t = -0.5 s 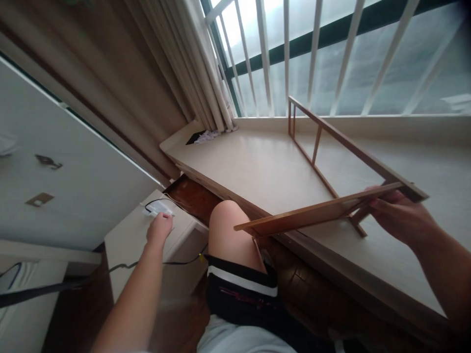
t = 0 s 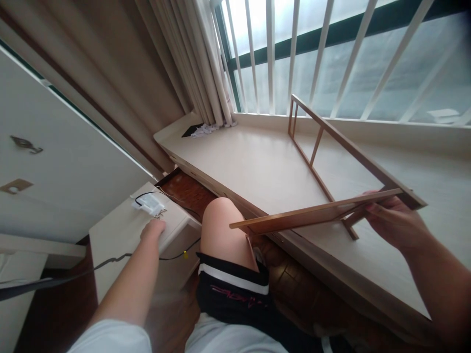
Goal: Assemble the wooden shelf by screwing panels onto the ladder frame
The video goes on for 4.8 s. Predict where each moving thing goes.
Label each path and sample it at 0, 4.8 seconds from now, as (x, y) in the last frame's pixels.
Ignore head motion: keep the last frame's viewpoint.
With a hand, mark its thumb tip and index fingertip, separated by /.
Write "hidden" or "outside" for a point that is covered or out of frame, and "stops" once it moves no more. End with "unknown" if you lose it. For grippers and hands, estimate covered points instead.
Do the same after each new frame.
wooden shelf panel: (313, 216) (315, 235)
left hand: (167, 222)/(164, 218) (215, 206)/(216, 211)
right hand: (367, 205)/(368, 199) (382, 197)/(379, 203)

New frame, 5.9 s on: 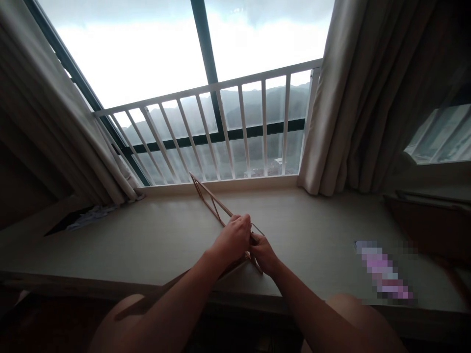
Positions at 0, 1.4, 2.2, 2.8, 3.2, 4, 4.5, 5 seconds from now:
wooden ladder frame: (223, 216) (223, 211) (222, 212) (224, 209) (227, 214) (232, 213) stops
wooden shelf panel: (188, 279) (186, 267) (179, 270) (176, 262) (206, 267) (217, 263) (226, 264) (227, 266)
left hand: (251, 226)/(251, 232) (245, 223)/(243, 228) (245, 227)/(246, 223) (241, 237)/(238, 219) (233, 236)/(239, 216) (236, 233)/(241, 215) (246, 233)/(239, 211) (248, 231)/(237, 212)
right hand: (243, 248)/(243, 244) (251, 221)/(248, 219) (234, 244)/(236, 240) (234, 243)/(235, 241) (233, 244)/(235, 240) (247, 240)/(241, 218) (250, 224)/(240, 219) (251, 223)/(240, 220)

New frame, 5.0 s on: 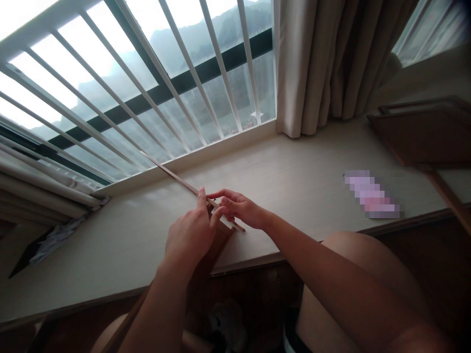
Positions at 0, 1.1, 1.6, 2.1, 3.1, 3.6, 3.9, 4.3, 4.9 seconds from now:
wooden ladder frame: (196, 192) (188, 192) (186, 195) stops
wooden shelf panel: (204, 263) (196, 267) (193, 277) (151, 286) (148, 293) stops
left hand: (221, 210)/(203, 190) (220, 211)/(200, 193) (220, 217)/(201, 197) (221, 218)/(201, 196) stops
right hand: (221, 200)/(209, 198) (228, 196)/(214, 211) unknown

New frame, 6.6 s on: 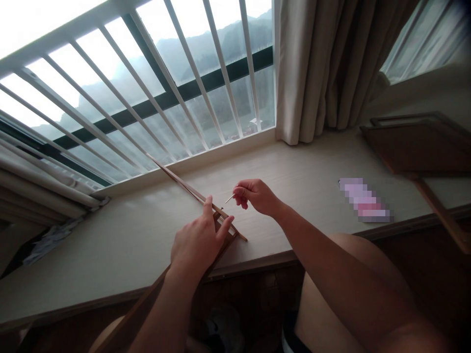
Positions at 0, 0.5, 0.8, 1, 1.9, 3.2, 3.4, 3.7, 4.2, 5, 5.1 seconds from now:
right hand: (234, 190)/(237, 200) (231, 193)/(232, 201) (233, 193)/(230, 200) (234, 194)/(230, 200) (230, 185)/(242, 201) (230, 193)/(244, 205) (228, 192)/(244, 201) (229, 192)/(239, 205) (232, 195)/(237, 205) (231, 193)/(244, 207) (229, 192)/(244, 204)

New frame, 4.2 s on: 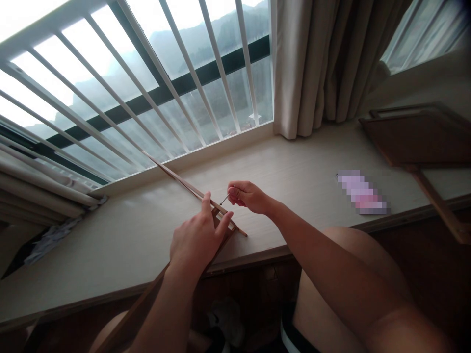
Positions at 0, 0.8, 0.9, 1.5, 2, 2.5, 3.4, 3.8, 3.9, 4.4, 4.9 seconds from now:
metal hex key: (225, 199) (226, 199) (226, 199) (226, 199) (228, 190) (226, 199) stops
right hand: (228, 190)/(234, 201) (227, 188)/(240, 202) (225, 187)/(240, 200) (225, 187)/(238, 200) (230, 178)/(241, 194) (227, 191)/(234, 202) (226, 190)/(240, 205) (224, 188)/(239, 199) (226, 187)/(242, 198) (227, 190)/(233, 201) (227, 192)/(230, 201)

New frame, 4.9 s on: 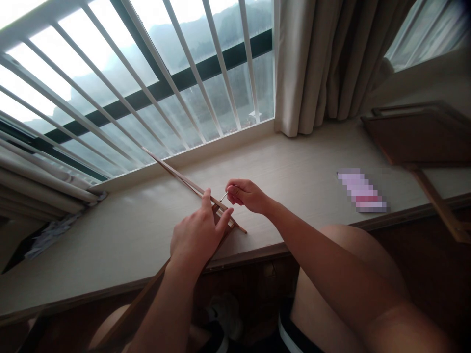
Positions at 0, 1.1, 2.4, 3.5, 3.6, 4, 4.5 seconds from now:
right hand: (227, 188)/(230, 198) (227, 187)/(234, 198) (227, 180)/(240, 194) (226, 186)/(239, 201) (225, 185)/(241, 199) (225, 181)/(241, 195) (226, 187)/(235, 199)

